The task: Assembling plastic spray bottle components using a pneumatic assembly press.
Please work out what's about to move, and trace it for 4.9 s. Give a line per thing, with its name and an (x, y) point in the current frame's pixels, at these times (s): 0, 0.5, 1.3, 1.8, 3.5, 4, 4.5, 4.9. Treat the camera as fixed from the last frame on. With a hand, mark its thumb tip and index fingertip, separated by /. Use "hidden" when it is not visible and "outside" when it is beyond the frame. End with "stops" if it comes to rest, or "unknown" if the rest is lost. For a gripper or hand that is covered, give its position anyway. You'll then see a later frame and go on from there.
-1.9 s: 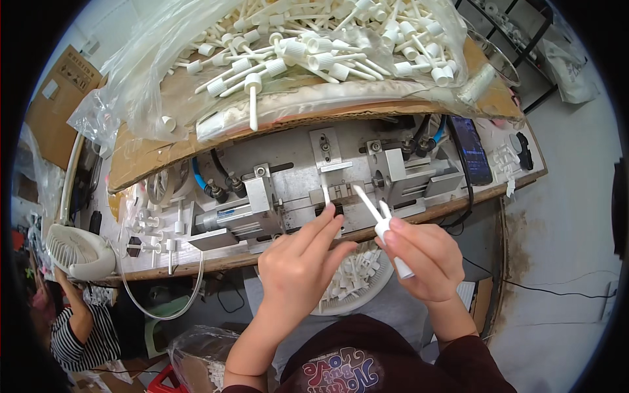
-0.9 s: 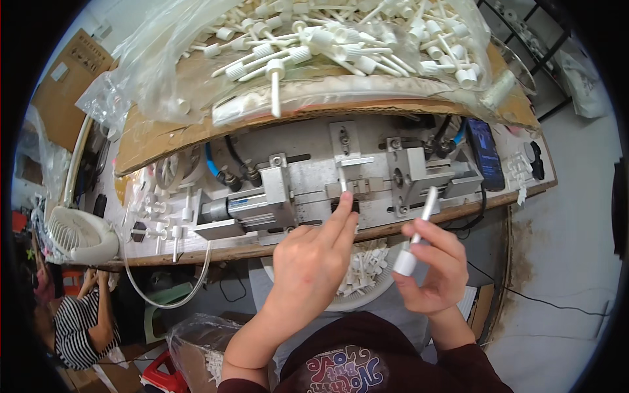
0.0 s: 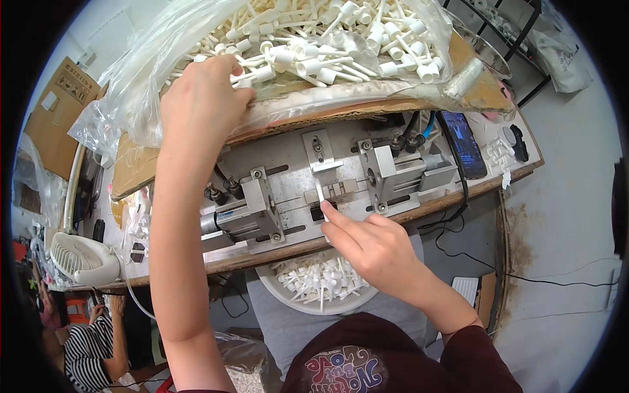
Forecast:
white plastic cap with stem: (243, 86) (230, 76) (316, 196) (323, 193) hidden hidden hidden hidden
white plastic cap with stem: hidden hidden hidden hidden (320, 202) (319, 194) (325, 231) hidden
white plastic cap with stem: hidden hidden hidden hidden (417, 252) (396, 258) (351, 241) (331, 191)
white plastic cap with stem: hidden hidden hidden hidden (397, 219) (376, 210) (378, 202) (407, 209)
left hand: (244, 89)/(228, 73) (235, 99)/(251, 54) (324, 240)/(322, 220) (331, 238)/(331, 218) (331, 248)/(329, 224) (330, 239)/(329, 219) (350, 281)/(354, 254) (334, 242)/(335, 218)
right hand: (344, 241)/(335, 227) (344, 237)/(335, 225) (318, 74)/(320, 56) (331, 62)/(326, 59) (389, 230)/(403, 219) (389, 233)/(386, 220) (374, 232)/(372, 215) (392, 255)/(400, 204)

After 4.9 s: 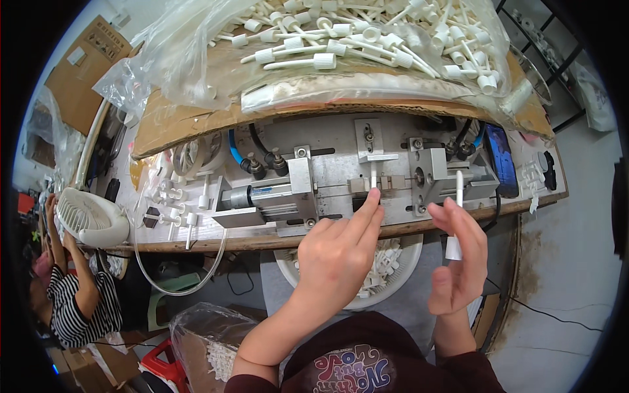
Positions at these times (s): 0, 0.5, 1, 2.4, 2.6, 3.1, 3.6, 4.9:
white plastic cap with stem: (374, 184) (368, 184) (367, 200) hidden hidden hidden hidden hidden
white plastic cap with stem: (457, 216) (456, 221) (393, 213) hidden hidden hidden hidden hidden
white plastic cap with stem: (303, 63) (303, 63) (303, 63) (365, 190) (363, 184) (363, 183) (381, 197) hidden
white plastic cap with stem: hidden hidden hidden hidden hidden hidden (409, 131) (367, 183)
white plastic cap with stem: hidden hidden hidden hidden hidden (357, 34) (405, 126) (431, 208)
white plastic cap with stem: hidden hidden hidden hidden hidden hidden (408, 157) (430, 222)
left hand: (369, 237)/(376, 212) (368, 234)/(372, 212) (342, 143)/(336, 118) (362, 239)/(366, 220) (362, 231)/(367, 213) (363, 231)/(367, 213) (385, 228)/(386, 202) (373, 233)/(370, 213)
right hand: (435, 260)/(450, 210) (419, 246)/(454, 220) (394, 249)/(396, 230) (355, 54)/(367, 32) (348, 57)/(351, 39) (376, 47)/(370, 35) (399, 161)/(404, 133) (434, 235)/(433, 208)

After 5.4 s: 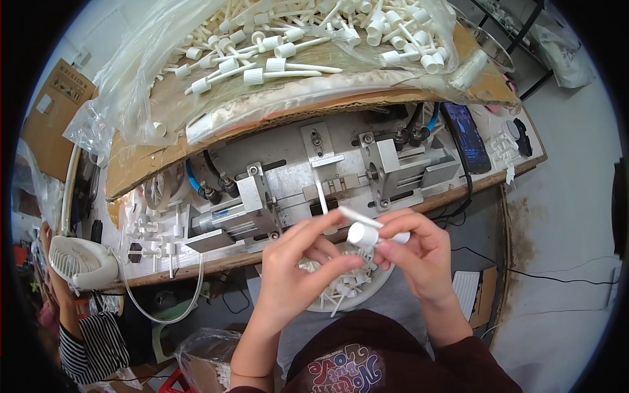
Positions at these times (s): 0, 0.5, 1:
white plastic cap with stem: (322, 199) (337, 248) (320, 188)
white plastic cap with stem: (376, 225) (408, 203) (393, 217)
white plastic cap with stem: (374, 240) (403, 214) (385, 227)
left hand: (350, 253)/(343, 219) (343, 289)/(335, 256) (333, 233)/(331, 216)
right hand: (383, 248)/(378, 230) (402, 230)/(407, 214) (391, 240)/(393, 226)

